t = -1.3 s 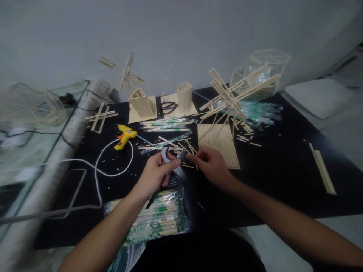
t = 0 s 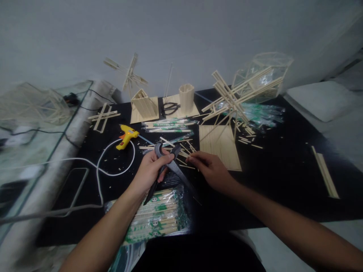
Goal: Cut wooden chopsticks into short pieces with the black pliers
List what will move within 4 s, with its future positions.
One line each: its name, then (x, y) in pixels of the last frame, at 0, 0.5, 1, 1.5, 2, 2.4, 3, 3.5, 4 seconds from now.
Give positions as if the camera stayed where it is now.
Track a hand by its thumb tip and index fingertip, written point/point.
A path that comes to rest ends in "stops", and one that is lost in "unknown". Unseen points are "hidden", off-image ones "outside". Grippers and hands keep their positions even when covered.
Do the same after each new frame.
black pliers: (168, 163) (159, 159) (162, 160) (175, 169) stops
wooden chopstick: (184, 154) (186, 156) (184, 164) (192, 156) stops
left hand: (174, 154)/(168, 158) (162, 147)/(160, 153) (166, 149)/(163, 156) (185, 165)/(181, 165) (184, 163)/(179, 166) stops
right hand: (189, 159)/(186, 163) (188, 160)/(187, 165) (183, 169)/(183, 174) (189, 159)/(189, 164) (189, 164)/(186, 164) (187, 162)/(193, 168) (187, 162)/(190, 166) (187, 161)/(195, 168) (187, 161)/(193, 168)

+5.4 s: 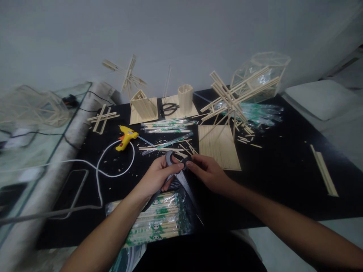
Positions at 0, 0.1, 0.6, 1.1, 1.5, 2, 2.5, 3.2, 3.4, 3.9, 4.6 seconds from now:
black pliers: (175, 169) (175, 169) (174, 169) (165, 163) (175, 171) (173, 168) (167, 164) (174, 169) (175, 170) (164, 160) (171, 165)
left hand: (185, 164)/(178, 167) (185, 164)/(177, 166) (185, 163)/(177, 166) (173, 154)/(168, 160) (186, 166)/(180, 169) (181, 161)/(175, 162) (174, 154)/(169, 159) (184, 163)/(179, 168) (184, 163)/(181, 169) (172, 152)/(167, 160) (181, 160)/(176, 165)
right hand: (186, 163)/(197, 173) (185, 162)/(198, 172) (186, 162)/(197, 173) (187, 160)/(188, 168) (187, 166)/(183, 169) (187, 162)/(192, 174) (188, 161)/(182, 163) (186, 164)/(190, 174) (185, 164)/(189, 175) (185, 164)/(184, 170) (185, 163)/(188, 173)

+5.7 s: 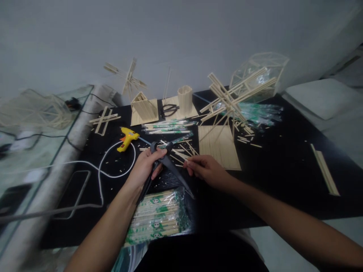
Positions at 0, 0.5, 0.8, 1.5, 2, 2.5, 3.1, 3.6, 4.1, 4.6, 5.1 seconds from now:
black pliers: (162, 160) (162, 159) (143, 150) (168, 165) (167, 164) (168, 165) (153, 154) (171, 169) (176, 171) (168, 165) (163, 160)
wooden chopstick: (187, 160) (188, 160) (190, 156) (188, 161) (206, 157) (210, 157) (190, 164) (181, 160) (183, 159) stops
left hand: (168, 149)/(163, 160) (167, 149)/(163, 160) (149, 140)/(147, 155) (176, 156)/(170, 160) (176, 156)/(177, 157) (176, 158)/(170, 168) (161, 145)/(156, 162) (180, 160)/(177, 165) (185, 165)/(179, 168) (175, 156)/(169, 162) (170, 152)/(165, 159)
right hand: (186, 163)/(185, 171) (187, 163)/(186, 170) (189, 160)/(189, 167) (187, 164)/(184, 167) (190, 161)/(190, 162) (193, 162)/(195, 161) (190, 168)/(188, 163) (186, 165)/(189, 168) (186, 169)/(188, 171) (186, 165)/(189, 168) (186, 165)/(189, 168)

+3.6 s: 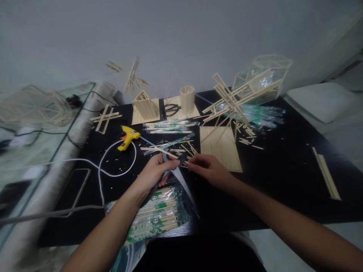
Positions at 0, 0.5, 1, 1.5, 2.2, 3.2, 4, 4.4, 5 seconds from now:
black pliers: (171, 168) (176, 171) (169, 165) (163, 160) (162, 159) (169, 164) (168, 164) (167, 164) (160, 159)
wooden chopstick: (181, 160) (183, 159) (184, 158) (185, 158) (185, 159) (185, 159) (186, 158) (186, 159) (188, 154)
left hand: (180, 160)/(177, 165) (186, 166)/(179, 168) (176, 156)/(169, 161) (171, 151)/(165, 159) (168, 148)/(162, 162) (178, 157)/(172, 160) (176, 156)/(170, 161) (175, 155)/(169, 160) (166, 148)/(161, 158)
right hand: (186, 165)/(189, 169) (186, 170)/(188, 171) (187, 165)/(189, 168) (187, 165)/(189, 168) (187, 165)/(189, 167) (187, 164)/(185, 164) (190, 163)/(180, 159) (188, 162)/(181, 164) (191, 160)/(183, 155)

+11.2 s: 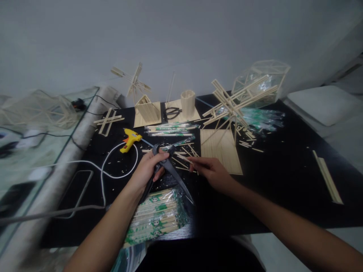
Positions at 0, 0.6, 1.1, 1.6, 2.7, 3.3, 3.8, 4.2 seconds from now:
black pliers: (163, 162) (163, 161) (165, 164) (170, 167) (162, 165) (157, 165) (164, 168) (163, 171)
left hand: (169, 152)/(164, 160) (168, 152)/(163, 161) (171, 154)/(166, 162) (178, 159)/(173, 163) (170, 158)/(167, 157) (169, 154)/(167, 158) (175, 160)/(173, 164) (176, 164)/(174, 164)
right hand: (192, 165)/(183, 159) (192, 165)/(183, 161) (192, 166)/(183, 161) (191, 166)/(186, 164) (191, 164)/(193, 163) (190, 164)/(192, 165) (189, 166)/(190, 166) (189, 168)/(189, 168)

